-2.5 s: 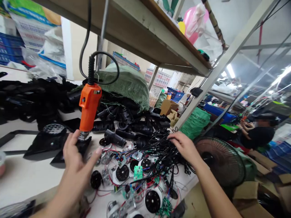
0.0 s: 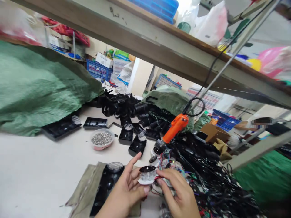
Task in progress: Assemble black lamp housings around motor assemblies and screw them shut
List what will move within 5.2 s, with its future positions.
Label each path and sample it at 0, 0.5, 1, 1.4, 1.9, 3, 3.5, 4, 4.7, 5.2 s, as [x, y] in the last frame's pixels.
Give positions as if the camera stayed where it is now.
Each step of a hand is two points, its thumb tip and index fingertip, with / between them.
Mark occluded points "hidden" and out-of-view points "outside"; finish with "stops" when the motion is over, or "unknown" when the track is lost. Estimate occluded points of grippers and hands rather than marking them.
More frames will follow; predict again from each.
black lamp housing half: [108, 185] [108, 185] [114, 185] [115, 182] [114, 181] [114, 181] [114, 182] [112, 179] stops
wired motor assembly with circuit board: [147, 176] [134, 177] [132, 179] [113, 178] [112, 175] [113, 177] [113, 176] [130, 158] stops
left hand: [151, 187]/[139, 154] [125, 185]/[123, 157] [111, 202]/[108, 165] [111, 201]/[107, 164] [111, 197]/[109, 163] [108, 195]/[106, 162] [108, 195]/[108, 163] [108, 191]/[108, 162] [109, 191]/[107, 162] [107, 193]/[107, 162]
right hand: [160, 181]/[155, 175] [146, 179]/[143, 180] [137, 185]/[136, 186] [120, 179]/[119, 183] [120, 174]/[119, 179] [125, 178]/[122, 177] [122, 175]/[120, 181] [132, 158]/[134, 166] [135, 160]/[139, 167] [134, 160]/[138, 167]

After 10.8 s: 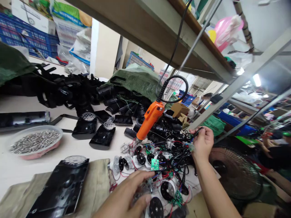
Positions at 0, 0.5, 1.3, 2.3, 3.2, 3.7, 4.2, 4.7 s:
black lamp housing half: [61, 188] [61, 188] [61, 188] [61, 188] [54, 192] [67, 188] [74, 188] [74, 190]
wired motor assembly with circuit board: hidden [182, 178] [79, 188] [52, 199] [85, 166] [86, 165] [81, 176] [86, 176]
left hand: [149, 195]/[155, 175] [181, 177]/[176, 155] [78, 204]/[94, 175] [29, 200]/[70, 196] outside/[51, 175] [44, 214]/[58, 194] outside outside
right hand: [205, 129]/[201, 127] [215, 132]/[211, 135] [98, 195]/[101, 162] [78, 197]/[69, 201] [89, 168]/[94, 173] [87, 172]/[96, 174] [77, 182]/[83, 180] [79, 181]/[87, 179]

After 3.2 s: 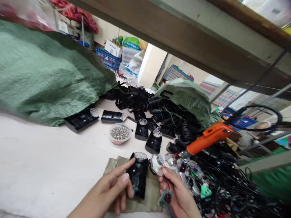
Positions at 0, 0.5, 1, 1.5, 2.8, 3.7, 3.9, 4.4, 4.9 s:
black lamp housing half: [137, 174] [136, 174] [140, 177] [140, 178] [138, 180] [139, 181] [138, 181] [138, 180] [138, 178]
wired motor assembly with circuit board: [156, 165] [155, 164] [153, 171] [155, 173] [137, 176] [138, 176] [138, 178] [142, 173] [136, 174]
left hand: [133, 172]/[133, 161] [131, 187]/[135, 176] [131, 195]/[137, 195] [132, 195]/[136, 196] [127, 199]/[131, 204] [120, 197]/[129, 165] unknown
right hand: [163, 168]/[160, 173] [161, 171]/[159, 175] [154, 175]/[151, 174] [154, 175]/[153, 175] [147, 176]/[146, 180] [150, 178]/[147, 180] [151, 179]/[146, 182] [154, 176]/[149, 181] [148, 175]/[145, 183]

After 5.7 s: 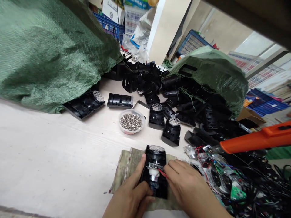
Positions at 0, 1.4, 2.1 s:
right hand: [170, 172]/[165, 179] [169, 171]/[166, 178] [182, 191]/[177, 183]

